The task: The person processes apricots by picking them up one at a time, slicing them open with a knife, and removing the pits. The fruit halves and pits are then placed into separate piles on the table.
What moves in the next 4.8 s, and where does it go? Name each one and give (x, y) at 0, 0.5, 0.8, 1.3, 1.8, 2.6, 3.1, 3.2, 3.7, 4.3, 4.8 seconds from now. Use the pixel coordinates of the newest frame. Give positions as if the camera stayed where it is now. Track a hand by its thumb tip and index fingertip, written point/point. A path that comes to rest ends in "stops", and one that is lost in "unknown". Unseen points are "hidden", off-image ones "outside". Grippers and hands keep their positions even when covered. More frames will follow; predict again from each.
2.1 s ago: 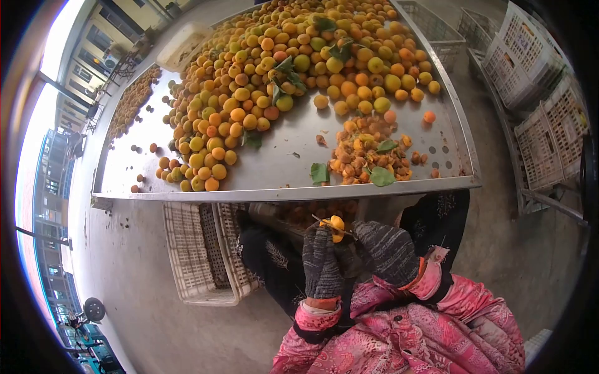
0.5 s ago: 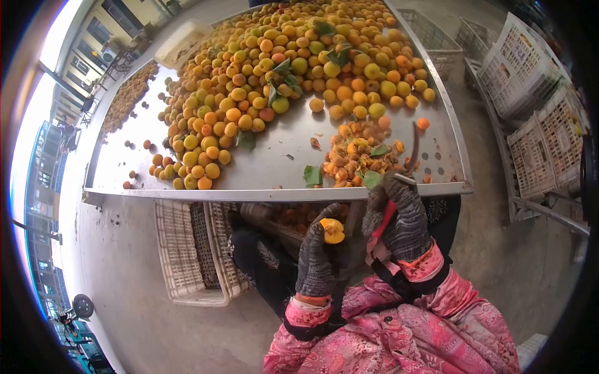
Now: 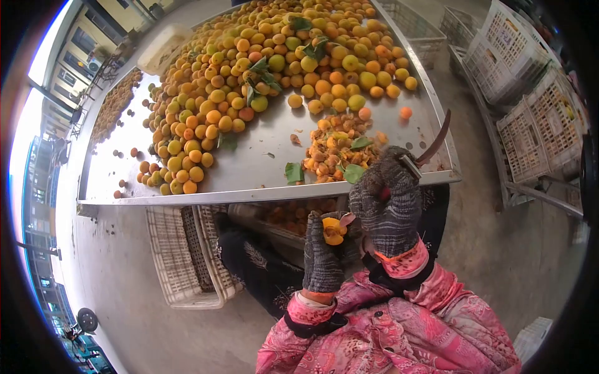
curved knife with red handle: (414, 165) (398, 178) (411, 171) (414, 185) (399, 168) (383, 176) (343, 278) (352, 260) (323, 239) (329, 190) (377, 134)
cut apricot: (333, 231) (333, 233) (336, 234) (339, 234) (339, 236) (338, 241) hidden hidden hidden (299, 226) hidden
left hand: (311, 216)/(334, 215) (310, 215)/(335, 215) (312, 217)/(334, 221) (314, 219)/(340, 218) (320, 225)/(333, 221) (349, 239)/(339, 212) (317, 264)/(336, 236) (322, 234)/(345, 219) (314, 218)/(328, 216) (287, 218)/(296, 212) (308, 156)/(310, 154)
right hand: (387, 165)/(381, 164) (365, 190)/(362, 179) (380, 179)/(378, 164) (379, 187)/(379, 169) (372, 182)/(367, 166) (338, 204)/(341, 180) (327, 270)/(314, 259) (330, 254)/(319, 238) (331, 249)/(325, 220) (316, 213)/(321, 184) (374, 151)/(374, 141)

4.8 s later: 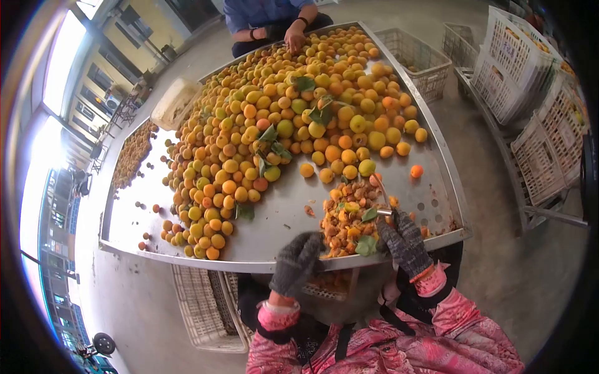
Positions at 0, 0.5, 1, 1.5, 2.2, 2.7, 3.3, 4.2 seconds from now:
curved knife with red handle: (385, 209) (386, 219) (394, 216) (355, 242) (340, 251) (334, 256) (338, 250) (343, 254)
large orange apricot: (332, 152) (331, 154) (328, 155) (309, 221) (318, 245) (317, 248) (328, 250) (325, 259)
left hand: (317, 241)/(320, 236) (344, 153)/(326, 144) (319, 149)/(320, 144) (296, 228)/(303, 203) (313, 253)/(310, 234) (316, 258)/(326, 240) (312, 259)/(329, 243) (318, 261)/(320, 241)
right hand: (382, 228)/(383, 216) (384, 235)/(382, 221) (389, 233)/(387, 222) (351, 264)/(349, 244) (346, 278)/(337, 264) (343, 288)/(336, 273) (343, 288)/(337, 268) (366, 288)/(347, 271)

